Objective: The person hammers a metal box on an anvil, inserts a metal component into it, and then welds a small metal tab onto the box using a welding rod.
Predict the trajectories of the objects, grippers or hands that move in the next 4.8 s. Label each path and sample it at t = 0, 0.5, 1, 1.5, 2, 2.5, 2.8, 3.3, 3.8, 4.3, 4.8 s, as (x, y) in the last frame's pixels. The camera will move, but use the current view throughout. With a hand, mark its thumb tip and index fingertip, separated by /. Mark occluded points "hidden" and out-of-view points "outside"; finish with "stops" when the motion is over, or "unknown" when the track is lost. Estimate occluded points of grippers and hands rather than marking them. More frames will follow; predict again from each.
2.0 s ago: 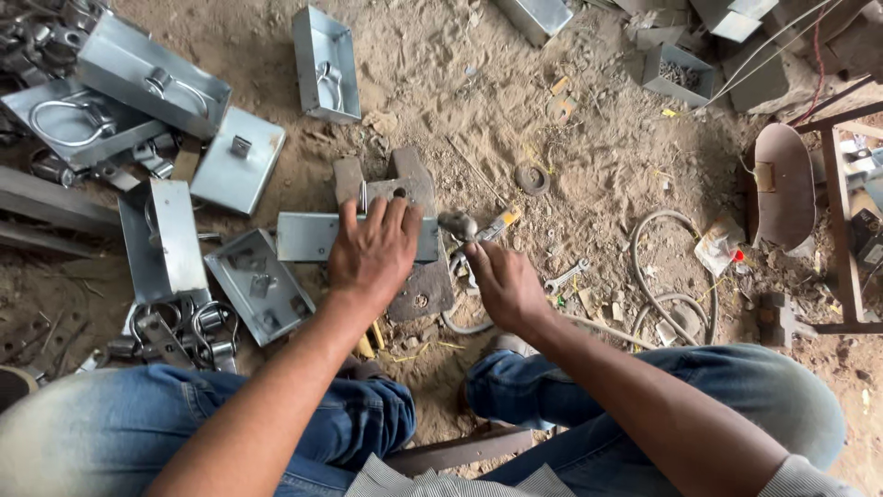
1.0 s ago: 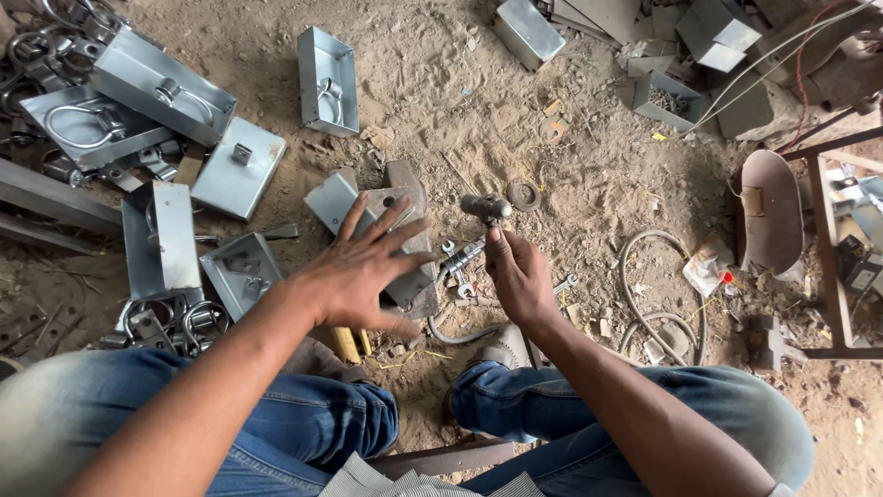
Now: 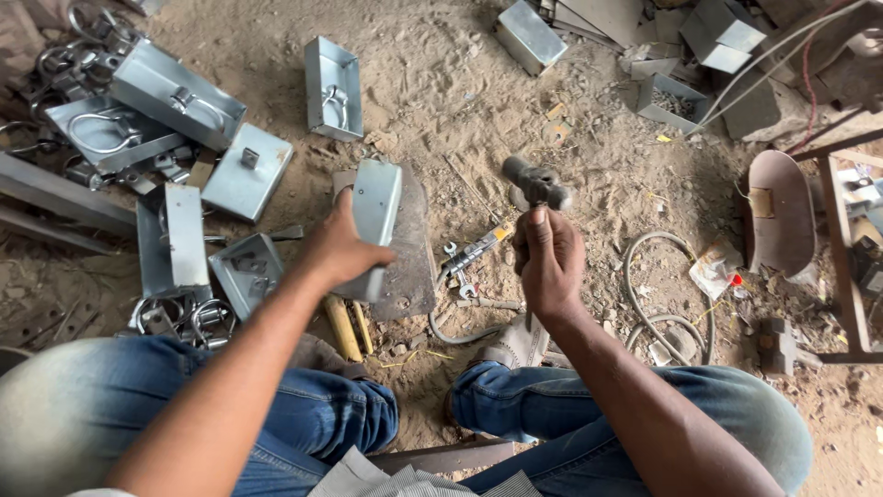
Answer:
galvanized metal box with ring and tab: (370, 226) (350, 233) (361, 238) (365, 238) stops
ball-peen hammer: (538, 221) (472, 251) (471, 272) (482, 258) (485, 256) (465, 252) (481, 242) (473, 248) stops
left hand: (389, 261)/(348, 191) (365, 269)/(364, 204) (364, 268)/(368, 214) (366, 270)/(367, 219) (366, 272)/(369, 222) (364, 272)/(372, 219) (366, 272)/(371, 221) (368, 268)/(376, 213) (370, 273)/(375, 219) stops
right hand: (538, 212)/(521, 242) (478, 242)/(481, 280) (476, 254)/(470, 278) (481, 249)/(482, 277) (482, 244)/(476, 268) (471, 240)/(474, 274) (480, 234)/(480, 264) (472, 243)/(478, 275) stops

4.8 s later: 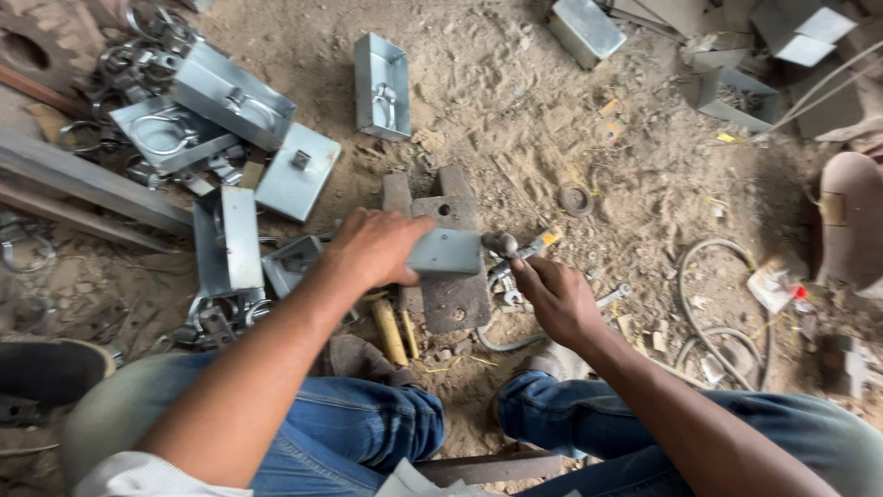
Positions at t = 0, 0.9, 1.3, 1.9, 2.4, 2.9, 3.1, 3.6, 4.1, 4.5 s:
galvanized metal box with ring and tab: (414, 250) (476, 261) (440, 301) (395, 239) (402, 247) stops
ball-peen hammer: (521, 269) (561, 286) (539, 289) (584, 268) (550, 297) (521, 279) (540, 284) (521, 267) (529, 268) (532, 273)
left hand: (413, 287)/(428, 231) (468, 306)/(465, 252) (455, 272)/(446, 250) (405, 235)/(435, 209) (411, 244)/(445, 215) (410, 247)/(444, 214) (409, 252)/(444, 215) (414, 252)/(446, 214) (419, 251)/(443, 217) (421, 248)/(440, 215)
right hand: (519, 262)/(528, 296) (536, 265)/(543, 266) (504, 293)/(524, 275) (580, 261)/(562, 280) (542, 281)/(533, 299) (525, 273)/(525, 302) (533, 269)/(532, 301) (524, 255)/(528, 289) (525, 253)/(531, 291) (516, 275)/(525, 293)

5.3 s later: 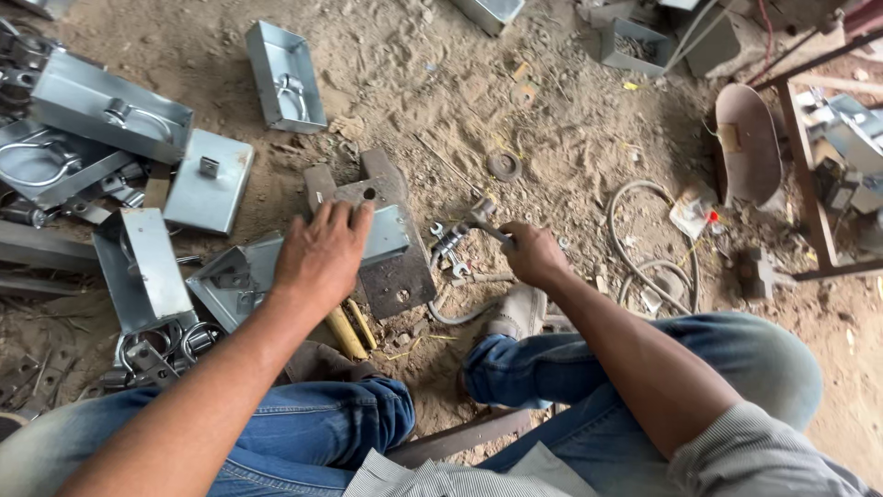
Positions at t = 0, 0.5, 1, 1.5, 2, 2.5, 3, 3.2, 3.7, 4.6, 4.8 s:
galvanized metal box with ring and tab: (328, 244) (330, 246) (352, 235) (374, 233) (454, 205) (395, 310) (394, 322) (392, 324) (404, 296) (405, 279) (381, 261)
ball-peen hammer: (506, 242) (564, 236) (530, 229) stops
left hand: (337, 248)/(362, 201) (348, 256)/(348, 193) (334, 185)/(330, 175) (354, 209)/(311, 165) (438, 337)/(415, 288) (371, 270)/(351, 213) (353, 270)/(340, 246) (354, 269)/(342, 245) (403, 278)/(406, 261) (434, 302)/(398, 312) (350, 243)/(347, 286)
right hand: (508, 246)/(504, 235) (571, 247)/(556, 236) (430, 255)/(410, 220) (411, 275)/(403, 224) (486, 254)/(476, 204) (451, 334)/(436, 272) (452, 342)/(425, 277) (453, 342)/(427, 278) (456, 309)/(445, 277) (470, 259)/(449, 267) (490, 233)/(461, 233)

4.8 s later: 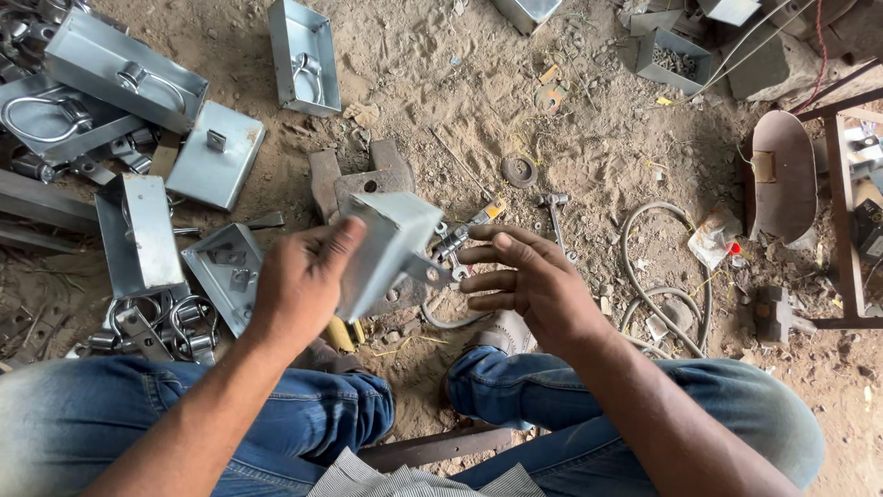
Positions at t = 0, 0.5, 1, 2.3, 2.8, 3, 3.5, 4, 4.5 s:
galvanized metal box with ring and tab: (386, 255) (360, 233) (347, 214) (342, 200) (343, 200) (342, 204) (331, 200) (332, 207) (335, 208)
left hand: (355, 234)/(349, 277) (319, 200)/(319, 259) (286, 179)/(325, 209) (281, 165)/(313, 217) (285, 166)/(317, 217) (280, 168)/(315, 209) (258, 166)/(290, 176) (266, 172)/(290, 173) (270, 174)/(291, 172)
right hand: (503, 241)/(474, 236) (548, 233)/(504, 229) (562, 225)/(522, 224) (501, 261)/(470, 261) (498, 308)/(459, 282) outside/(485, 445) outside/(451, 402) (477, 496)/(440, 389) (475, 477)/(440, 370)

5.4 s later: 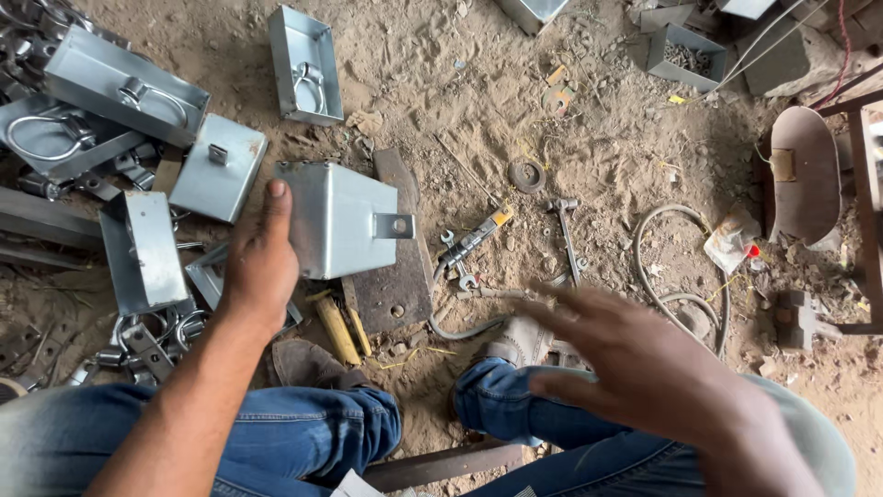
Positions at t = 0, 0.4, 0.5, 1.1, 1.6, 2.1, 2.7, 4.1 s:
left hand: (271, 186)/(310, 199) (290, 192)/(323, 231) (289, 190)/(323, 233) (289, 189)/(322, 240) (284, 188)/(321, 233) (283, 187)/(309, 241) (287, 187)/(315, 244) (296, 186)/(327, 229)
right hand: (532, 400)/(506, 319) (510, 381)/(480, 300) (508, 382)/(479, 305) (505, 384)/(476, 308) (510, 384)/(481, 313) (512, 383)/(481, 313) (509, 383)/(479, 313) (492, 335)/(482, 289)

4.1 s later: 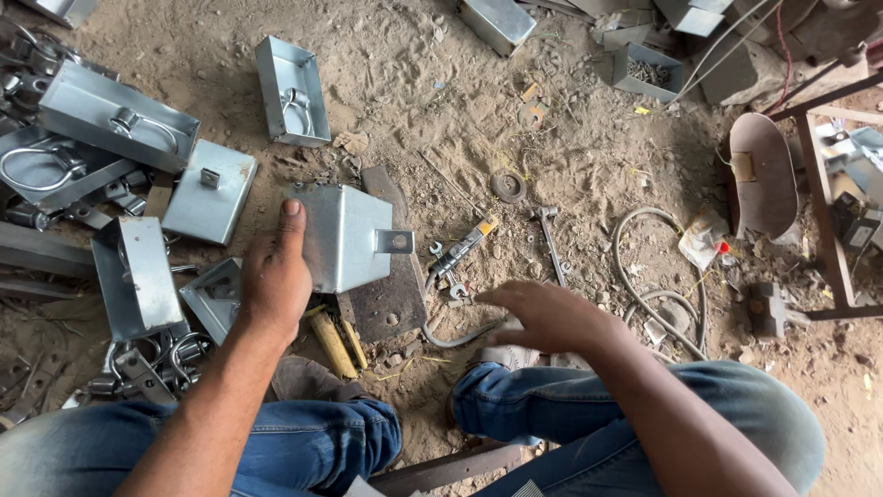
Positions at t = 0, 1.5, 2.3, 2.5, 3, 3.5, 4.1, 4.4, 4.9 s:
galvanized metal box with ring and tab: (342, 237) (334, 223) (326, 207) (326, 209) (320, 214) (318, 227) (324, 231) stops
yellow and black electrode holder with welding rod: (464, 247) (493, 220) (684, 167) (623, 264) (563, 317) (543, 328) stops
left hand: (290, 206)/(321, 246) (269, 192)/(310, 215) (261, 180)/(295, 185) (270, 176)/(295, 180) (258, 181)/(294, 192) (251, 190)/(279, 184) (256, 193)/(284, 190) (256, 194)/(287, 192) (254, 195)/(283, 197)
right hand: (485, 340)/(472, 297) (486, 218)/(485, 213) (652, 201)/(666, 172) (582, 299)/(610, 248) (531, 357)/(549, 305) (516, 377)/(536, 299) (517, 376)/(536, 300) (517, 379)/(535, 310) (516, 379)/(533, 314)

